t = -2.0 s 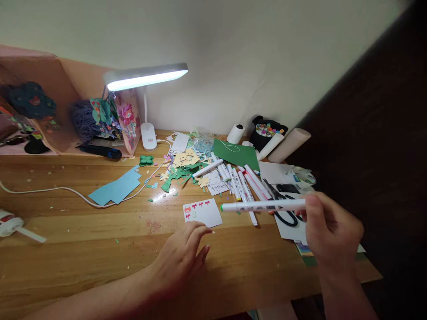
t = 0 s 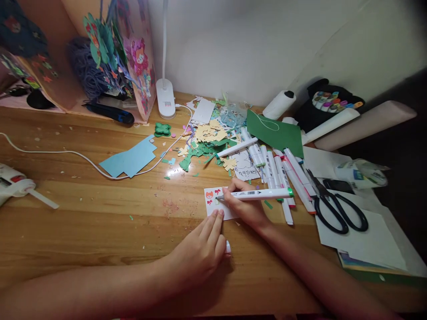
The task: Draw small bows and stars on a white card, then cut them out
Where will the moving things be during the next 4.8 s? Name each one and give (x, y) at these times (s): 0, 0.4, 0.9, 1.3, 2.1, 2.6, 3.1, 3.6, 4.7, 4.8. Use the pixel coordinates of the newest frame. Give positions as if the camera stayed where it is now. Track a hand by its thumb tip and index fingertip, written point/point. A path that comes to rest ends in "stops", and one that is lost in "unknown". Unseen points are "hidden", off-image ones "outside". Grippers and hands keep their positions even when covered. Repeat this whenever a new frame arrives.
white marker with green ends: (256, 195) (257, 194) (258, 194) (261, 194) (259, 193) (258, 195) (256, 195) (256, 195) (260, 195) (265, 192)

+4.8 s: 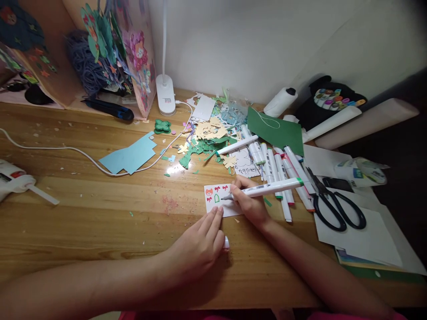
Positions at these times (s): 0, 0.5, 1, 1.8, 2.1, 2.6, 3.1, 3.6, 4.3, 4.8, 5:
white marker with green ends: (264, 189) (287, 212) (268, 261) (294, 174) hidden hidden hidden hidden hidden hidden hidden
white marker with light green ends: hidden hidden hidden hidden hidden hidden hidden (262, 151) (293, 214) (260, 272) outside
white cap of green marker: (226, 243) (219, 224) (219, 253) hidden hidden hidden hidden hidden hidden hidden hidden
left hand: (224, 244)/(220, 233) (223, 229)/(221, 221) (226, 259)/(227, 256) (219, 243)/(229, 223) (219, 240)/(228, 227) (220, 244)/(229, 231) (219, 240)/(229, 230) (218, 239)/(227, 229) (226, 225)/(243, 231) (258, 314)/(249, 288) (237, 294)/(245, 262)
right hand: (229, 186)/(239, 198) (242, 199)/(250, 211) (221, 246)/(220, 241) (304, 169)/(288, 161) (279, 171)/(277, 170) (276, 168)/(280, 170) (291, 167)/(288, 168) (264, 149)/(269, 154) (357, 210)/(328, 197) (278, 253)/(257, 256) (252, 302)/(258, 315)

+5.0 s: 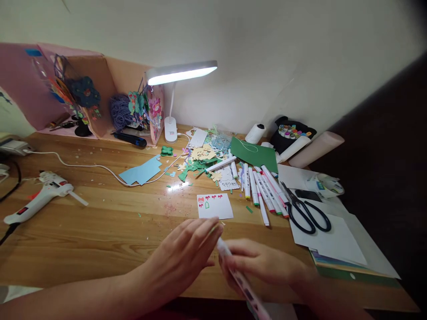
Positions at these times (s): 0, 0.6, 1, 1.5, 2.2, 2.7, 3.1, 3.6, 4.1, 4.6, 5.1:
white marker with light green ends: (240, 280) (271, 253) (226, 204) (235, 196) stops
white cap of light green marker: (222, 247) (174, 262) (218, 236) stops
left hand: (215, 259)/(221, 239) (185, 267)/(180, 273) (219, 238)/(215, 228) (219, 238)/(211, 230) (218, 239)/(211, 230) (217, 235)/(211, 230) (214, 235)/(212, 229) stops
right hand: (222, 257)/(228, 273) (250, 249)/(245, 250) (222, 194)/(216, 192) (220, 193)/(211, 196) (215, 197)/(221, 203) stops

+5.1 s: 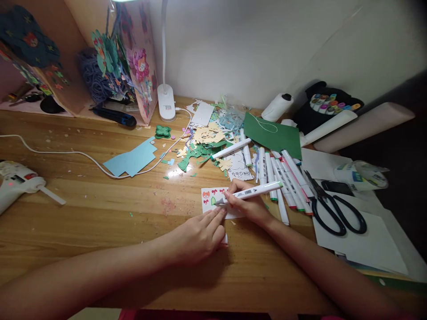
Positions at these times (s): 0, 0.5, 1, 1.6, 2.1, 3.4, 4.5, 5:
white marker with light green ends: (250, 192) (250, 192) (251, 192) (251, 192) (256, 193) (251, 230) hidden hidden
white marker with teal ends: (231, 148) (231, 148) (231, 148) (231, 148) (231, 148) (231, 148) (263, 180) (258, 240)
white cap of light green marker: (225, 238) (225, 238) (225, 238) (225, 239) (224, 238) (217, 231) hidden hidden
white cap of teal marker: hidden hidden hidden hidden hidden hidden (234, 188) (212, 226)
left hand: (222, 236)/(220, 229) (223, 238)/(220, 228) (224, 239)/(220, 229) (224, 240)/(220, 230) (224, 239)/(220, 229) (219, 235)/(221, 236) (243, 179)/(236, 198) (217, 223)/(208, 225)
right hand: (224, 193)/(233, 199) (224, 192)/(232, 198) (225, 192)/(232, 198) (225, 190)/(232, 196) (229, 185)/(230, 181) (220, 230)/(213, 218) (265, 190)/(247, 180) (258, 241)/(248, 260)

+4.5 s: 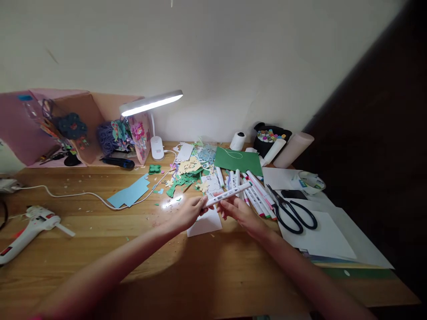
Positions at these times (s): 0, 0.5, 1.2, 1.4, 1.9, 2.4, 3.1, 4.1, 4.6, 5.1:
white marker with teal ends: (225, 195) (224, 240) (239, 228) (244, 224) (219, 205) stops
white cap of teal marker: (206, 204) (191, 234) (176, 312) (186, 304) (210, 255) stops
left hand: (211, 195)/(211, 212) (196, 233)/(190, 237) (184, 317)/outside (189, 306)/(184, 303) (206, 254)/(204, 247) stops
right hand: (222, 200)/(215, 196) (218, 235)/(214, 253) unknown

